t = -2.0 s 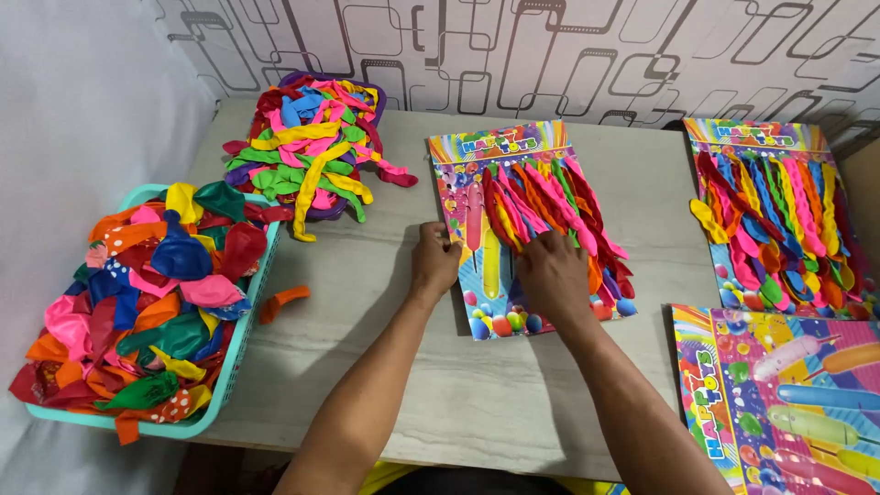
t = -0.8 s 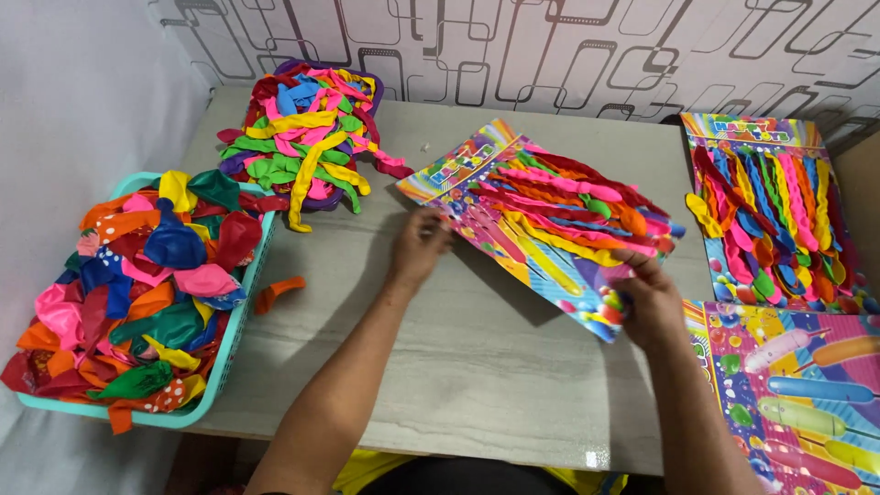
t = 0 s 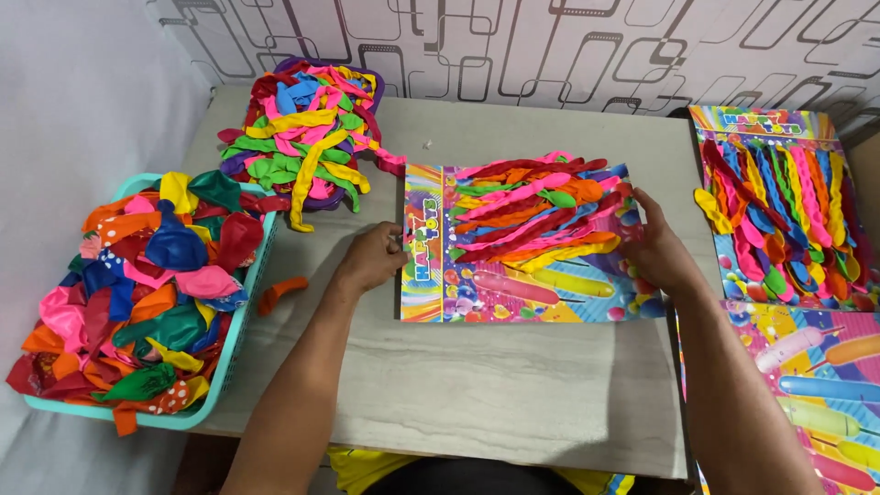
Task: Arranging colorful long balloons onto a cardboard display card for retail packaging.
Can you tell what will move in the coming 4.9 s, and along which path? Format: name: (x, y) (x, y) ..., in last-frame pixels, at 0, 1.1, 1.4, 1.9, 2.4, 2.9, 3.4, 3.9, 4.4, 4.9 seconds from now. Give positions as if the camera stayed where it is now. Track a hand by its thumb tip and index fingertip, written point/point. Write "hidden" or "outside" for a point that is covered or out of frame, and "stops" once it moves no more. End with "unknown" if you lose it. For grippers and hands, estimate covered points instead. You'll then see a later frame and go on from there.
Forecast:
left hand: (411, 256)/(400, 233) (466, 209)/(474, 181) (464, 210)/(476, 196) (462, 214)/(473, 196) (463, 213)/(476, 192) (482, 241)/(477, 201) (474, 251)/(474, 204) (474, 256)/(475, 211) (474, 263)/(470, 212) (462, 257)/(456, 208)
right hand: (614, 252)/(633, 190) (555, 180)/(549, 175) (555, 206)/(557, 204) (562, 213)/(573, 197) (600, 206)/(604, 195) (574, 202)/(570, 189) (531, 240)/(541, 201) (568, 228)/(576, 221) (534, 269)/(531, 223) (539, 256)/(545, 213)

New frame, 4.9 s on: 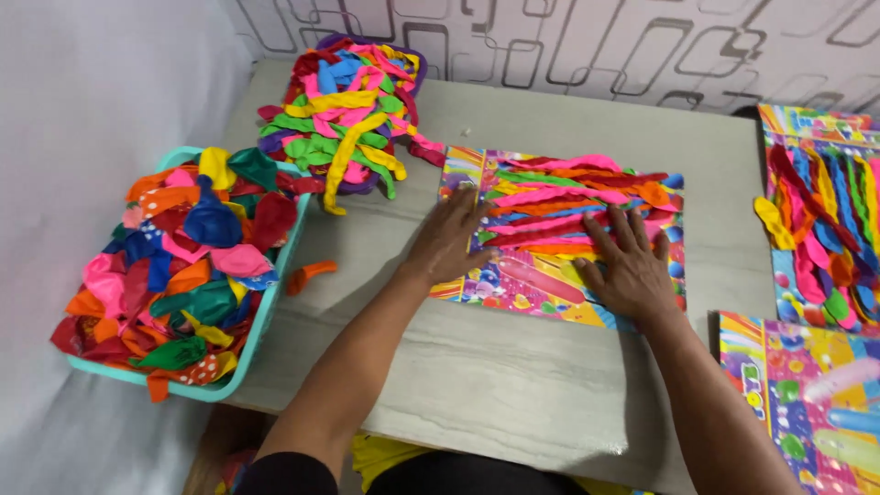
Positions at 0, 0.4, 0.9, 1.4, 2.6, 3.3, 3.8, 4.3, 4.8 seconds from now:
long green balloon: (377, 170) (377, 170) (377, 170) (372, 169) (559, 228) (608, 275) (552, 261) (616, 276) (619, 277)
left hand: (493, 256)/(491, 204) (447, 214)/(424, 189) (423, 206)/(402, 176) (424, 195)/(409, 176) (499, 227)/(507, 220) (554, 277)/(556, 261) (494, 262)/(498, 252) (504, 266)/(506, 252) (511, 317)/(523, 272)
right hand: (575, 262)/(586, 216) (589, 253)/(605, 210) (596, 245)/(610, 206) (576, 242)/(578, 212) (608, 241)/(597, 233) (541, 288)/(555, 255) (580, 263)/(577, 255) (547, 269)/(540, 265) (545, 271)/(540, 263)

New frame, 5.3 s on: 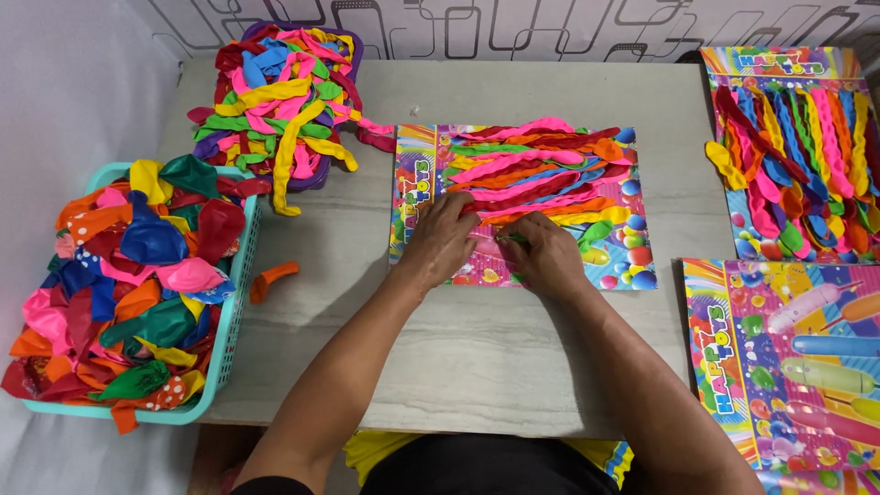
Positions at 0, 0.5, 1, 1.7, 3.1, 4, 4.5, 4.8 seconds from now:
long green balloon: (579, 235) (579, 235) (577, 238) (578, 236) (586, 230) (584, 235) (548, 244) (561, 238)
left hand: (474, 241)/(478, 226) (483, 236)/(486, 223) (487, 233)/(489, 222) (492, 229)/(489, 214) (482, 252)/(481, 228) (491, 245)/(501, 210) (485, 247)/(491, 214) (482, 247)/(487, 218)
right hand: (504, 241)/(502, 233) (505, 239)/(502, 231) (498, 242)/(498, 235) (504, 237)/(505, 233) (526, 249)/(523, 239) (506, 248)/(503, 246) (572, 246)/(565, 237) (608, 251)/(600, 236)

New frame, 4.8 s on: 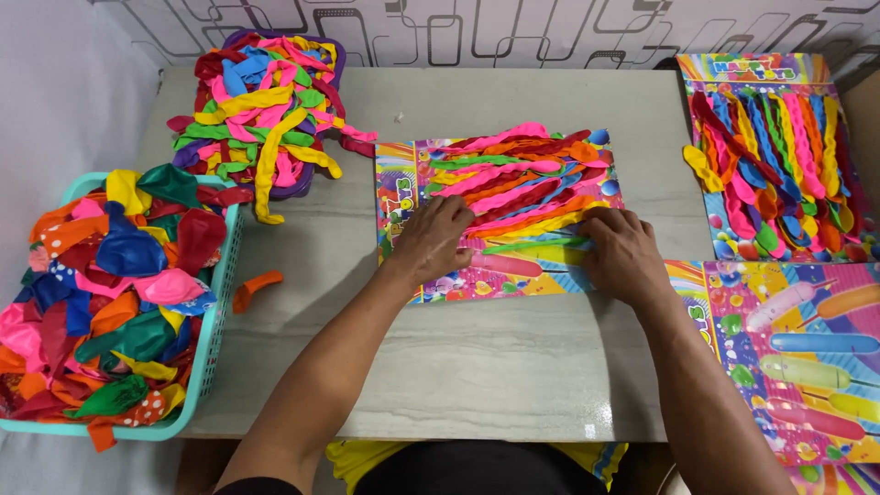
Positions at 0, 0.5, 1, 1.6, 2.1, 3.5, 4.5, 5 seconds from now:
long yellow balloon: (268, 157) (268, 157) (268, 157) (268, 157) (268, 157) (508, 220) (509, 232) (508, 233)
left hand: (466, 252)/(471, 223) (466, 250)/(464, 226) (467, 251)/(467, 226) (464, 250)/(464, 225) (404, 204)/(400, 187) (468, 227)/(481, 213) (500, 233)/(495, 212) (493, 228)/(495, 224)
right hand: (590, 254)/(582, 239) (619, 231)/(616, 224) (611, 229)/(610, 227) (582, 224)/(583, 214) (560, 210)/(558, 200) (545, 219)/(544, 218) (528, 236)/(509, 210) (506, 240)/(507, 231)

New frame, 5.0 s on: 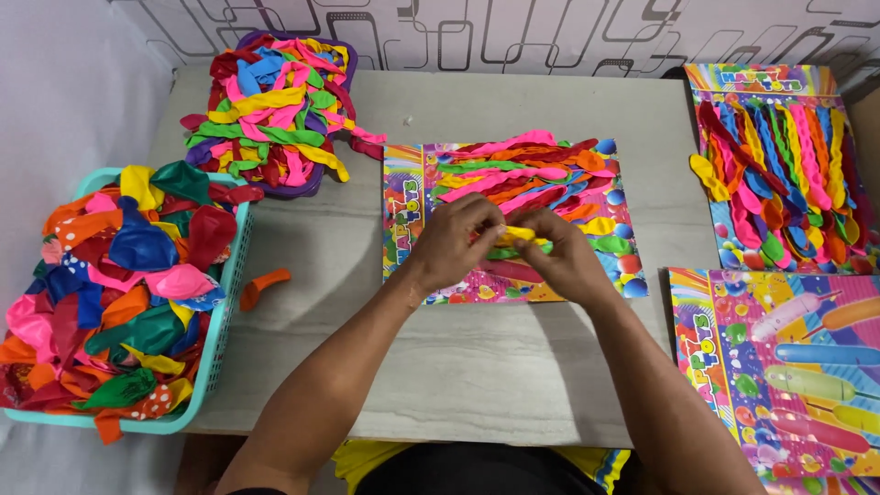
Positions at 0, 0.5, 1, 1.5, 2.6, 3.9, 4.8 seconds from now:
long yellow balloon: (516, 237) (536, 258) (575, 257) (575, 257) (574, 261) (568, 264) (553, 268)
left hand: (501, 231)/(504, 227) (480, 263)/(484, 259) (464, 277)/(467, 262) (474, 273)/(473, 262) (478, 269)/(476, 260) (476, 268)/(473, 261) (468, 270)/(470, 262)
right hand: (514, 243)/(514, 235) (582, 257)/(577, 247) (492, 281)/(495, 265) (510, 262)/(507, 254) (497, 274)/(498, 271) (499, 290)/(493, 277) (608, 266)/(605, 257)

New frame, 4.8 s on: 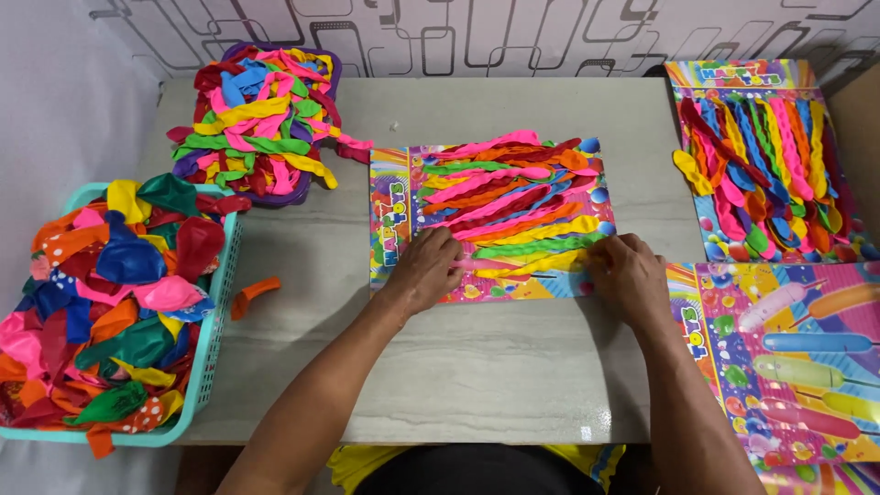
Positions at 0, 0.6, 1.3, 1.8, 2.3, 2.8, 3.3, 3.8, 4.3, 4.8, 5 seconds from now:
balloon display card: (495, 220) (483, 207) stops
long yellow balloon: (542, 265) (531, 247) (526, 252) stops
left hand: (457, 271)/(458, 263) (450, 256)/(453, 244) (449, 256)/(453, 244) (449, 257)/(455, 243) (435, 230)/(441, 218) (437, 232)/(444, 218) (428, 229)/(436, 217) (425, 222)/(434, 215) (422, 227)/(427, 216) (384, 212)/(389, 202) (379, 211)/(381, 201)
right hand: (595, 262)/(592, 253) (603, 232)/(597, 225) (589, 228)/(593, 222) (578, 215)/(581, 207) (556, 195)/(556, 184) (569, 199)/(568, 190) (561, 193)/(559, 190) (538, 194)/(528, 179) (517, 228)/(525, 197) (533, 204)/(534, 198) (533, 202)/(534, 193)

